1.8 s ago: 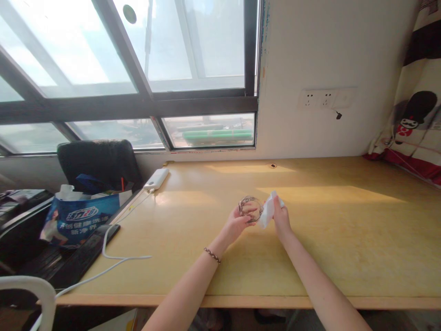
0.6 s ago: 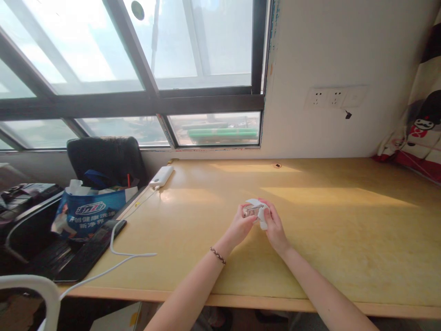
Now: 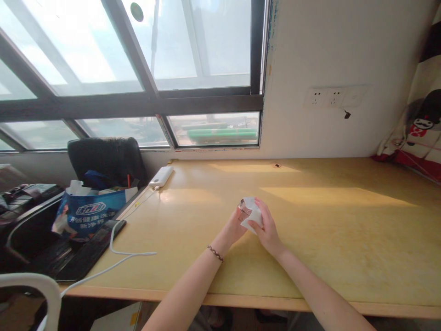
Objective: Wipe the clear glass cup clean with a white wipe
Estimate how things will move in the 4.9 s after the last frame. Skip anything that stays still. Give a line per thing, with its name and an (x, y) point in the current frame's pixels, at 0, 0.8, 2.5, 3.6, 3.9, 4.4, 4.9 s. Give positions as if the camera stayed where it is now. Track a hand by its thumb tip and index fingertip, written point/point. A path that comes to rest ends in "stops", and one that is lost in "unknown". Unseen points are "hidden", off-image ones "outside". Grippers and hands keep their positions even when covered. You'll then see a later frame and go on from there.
clear glass cup: (246, 211) (249, 219) hidden hidden (248, 207) (253, 213) (249, 207)
white wipe: (252, 214) (259, 205) (241, 214) (247, 210) (259, 200) (258, 207) (267, 208)
left hand: (238, 205)/(253, 205) (243, 208)/(257, 214) (238, 202)/(250, 204) (244, 207)/(254, 204) (239, 203)/(247, 200) (262, 231)/(250, 200) (259, 220)/(244, 198)
right hand: (251, 220)/(255, 201) (261, 209)/(253, 208) (248, 224)/(240, 210) (253, 216)/(249, 201) (266, 205)/(259, 209) (264, 204)/(250, 204) (276, 200)/(266, 197)

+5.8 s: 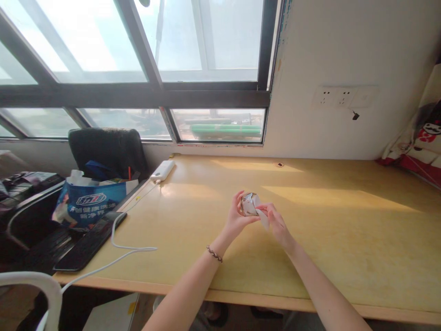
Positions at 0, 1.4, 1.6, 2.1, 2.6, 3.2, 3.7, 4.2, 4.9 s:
clear glass cup: (249, 204) (249, 218) (245, 214) (247, 210) (247, 212) (249, 205) (253, 207) (251, 204) (244, 211)
white wipe: (259, 211) (255, 216) (253, 212) (251, 217) (253, 212) (257, 223) (264, 221) (275, 208) (251, 216)
left hand: (259, 219)/(245, 193) (250, 204)/(250, 220) (246, 202)/(253, 212) (245, 203)/(255, 211) (245, 203)/(254, 213) (254, 210)/(245, 194) (260, 217)/(251, 194) (255, 212)/(251, 194) (243, 201)/(245, 214)
right hand: (270, 211)/(256, 209) (253, 221)/(250, 217) (252, 218)/(249, 212) (253, 220)/(244, 211) (253, 219)/(246, 209) (262, 208)/(250, 207) (265, 204)/(256, 203) (279, 199)/(271, 196) (250, 222)/(246, 223)

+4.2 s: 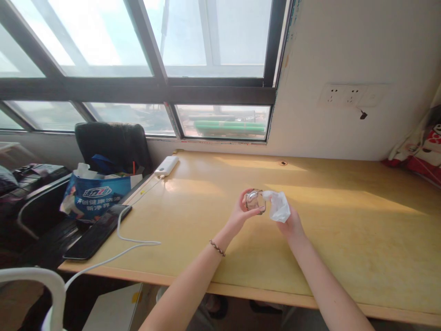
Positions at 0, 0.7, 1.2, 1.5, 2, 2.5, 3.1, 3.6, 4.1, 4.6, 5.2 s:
clear glass cup: (255, 201) (248, 208) (247, 205) (250, 195) (257, 211) (261, 208) (261, 204) (260, 210) (262, 207) (256, 206) (255, 203)
white wipe: (278, 206) (254, 213) (254, 204) (266, 200) (262, 199) (270, 208) (272, 204) (264, 200) (272, 206) (277, 202) (264, 198)
left hand: (259, 209)/(254, 191) (246, 198)/(249, 211) (240, 194)/(252, 201) (241, 193)/(250, 191) (258, 208)/(261, 199) (268, 224)/(260, 193) (269, 220)/(260, 194) (271, 223)/(262, 197) (270, 222)/(260, 194) (255, 202)/(258, 195) (265, 215)/(254, 193)
right hand: (283, 196)/(274, 194) (254, 218)/(249, 220) (257, 214)/(253, 209) (269, 204)/(266, 198) (266, 206)/(261, 198) (271, 199)/(262, 197) (273, 201)/(268, 196) (269, 204)/(263, 199) (275, 198)/(268, 197) (288, 195)/(278, 192) (269, 204)/(265, 195)

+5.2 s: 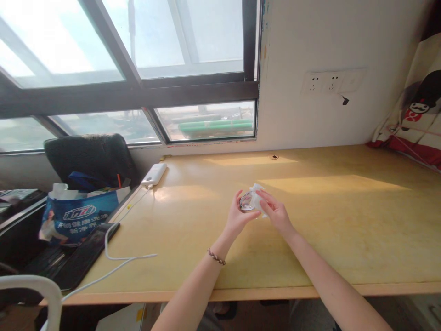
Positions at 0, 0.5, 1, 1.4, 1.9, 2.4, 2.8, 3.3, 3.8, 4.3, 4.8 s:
clear glass cup: (248, 202) (251, 201) (247, 204) (249, 209) (248, 206) (243, 203) (240, 200) (241, 201) (242, 202) (247, 207) (250, 213)
white wipe: (257, 196) (262, 204) (261, 203) (255, 202) (260, 202) (241, 213) (250, 205) (245, 208) (257, 206) (261, 204) (258, 210)
left hand: (259, 214)/(247, 192) (254, 211)/(244, 192) (235, 196)/(246, 198) (240, 198)/(250, 201) (237, 197)/(245, 202) unknown
right hand: (262, 202)/(258, 193) (265, 199)/(257, 192) (261, 202)/(259, 194) (259, 206)/(253, 202) (262, 200)/(254, 197) (247, 221)/(238, 215) (258, 211)/(251, 199) (252, 219)/(242, 210) (262, 204)/(257, 196) (261, 202)/(254, 196) (260, 202)/(250, 203)

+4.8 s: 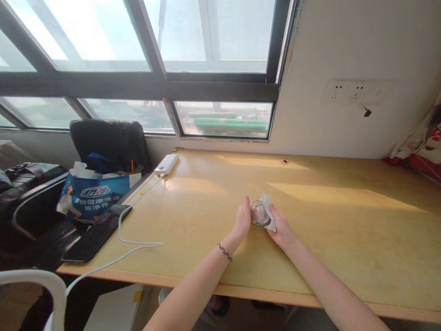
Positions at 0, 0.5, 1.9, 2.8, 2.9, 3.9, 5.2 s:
clear glass cup: (260, 213) (264, 203) (263, 200) (252, 204) (251, 203) (254, 200) (271, 204)
white wipe: (268, 211) (277, 208) (262, 211) (262, 204) (262, 203) (277, 208) (276, 221)
left hand: (249, 199)/(257, 213) (268, 214)/(261, 195) (254, 197)/(267, 201) (246, 194)/(257, 202) (245, 194)/(258, 201) (243, 194)/(255, 191) (257, 198)/(264, 196)
right hand: (271, 204)/(260, 203) (277, 200)/(272, 198) (264, 214)/(262, 210) (264, 217)/(260, 210) (266, 215)/(261, 207) (278, 199)/(274, 202) (278, 203)/(274, 203)

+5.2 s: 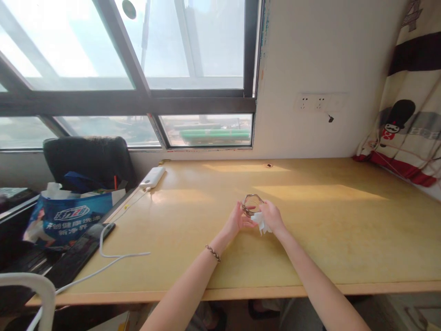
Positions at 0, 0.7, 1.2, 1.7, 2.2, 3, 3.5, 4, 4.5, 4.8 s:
clear glass cup: (253, 206) (307, 190) stops
white wipe: (260, 222) (313, 197) (313, 197) (319, 197) (258, 218) (251, 212) (256, 215) (253, 216) (254, 214) (255, 211)
left hand: (241, 202)/(249, 199) (242, 204)/(251, 202) (243, 204)/(253, 202) (248, 207)/(256, 206) (253, 212)/(252, 214) (242, 203)/(242, 209) (245, 204)/(248, 203) (247, 209)/(248, 213) (240, 210)/(244, 210) (249, 213)/(242, 215)
right hand: (261, 204)/(258, 205) (313, 189)/(312, 193) (314, 189)/(313, 193) (317, 183)/(314, 187) (258, 203)/(253, 203) (263, 203)/(254, 204) (263, 203)/(259, 203) (259, 210)/(256, 211) (266, 208)/(262, 207) (262, 207)/(266, 208)

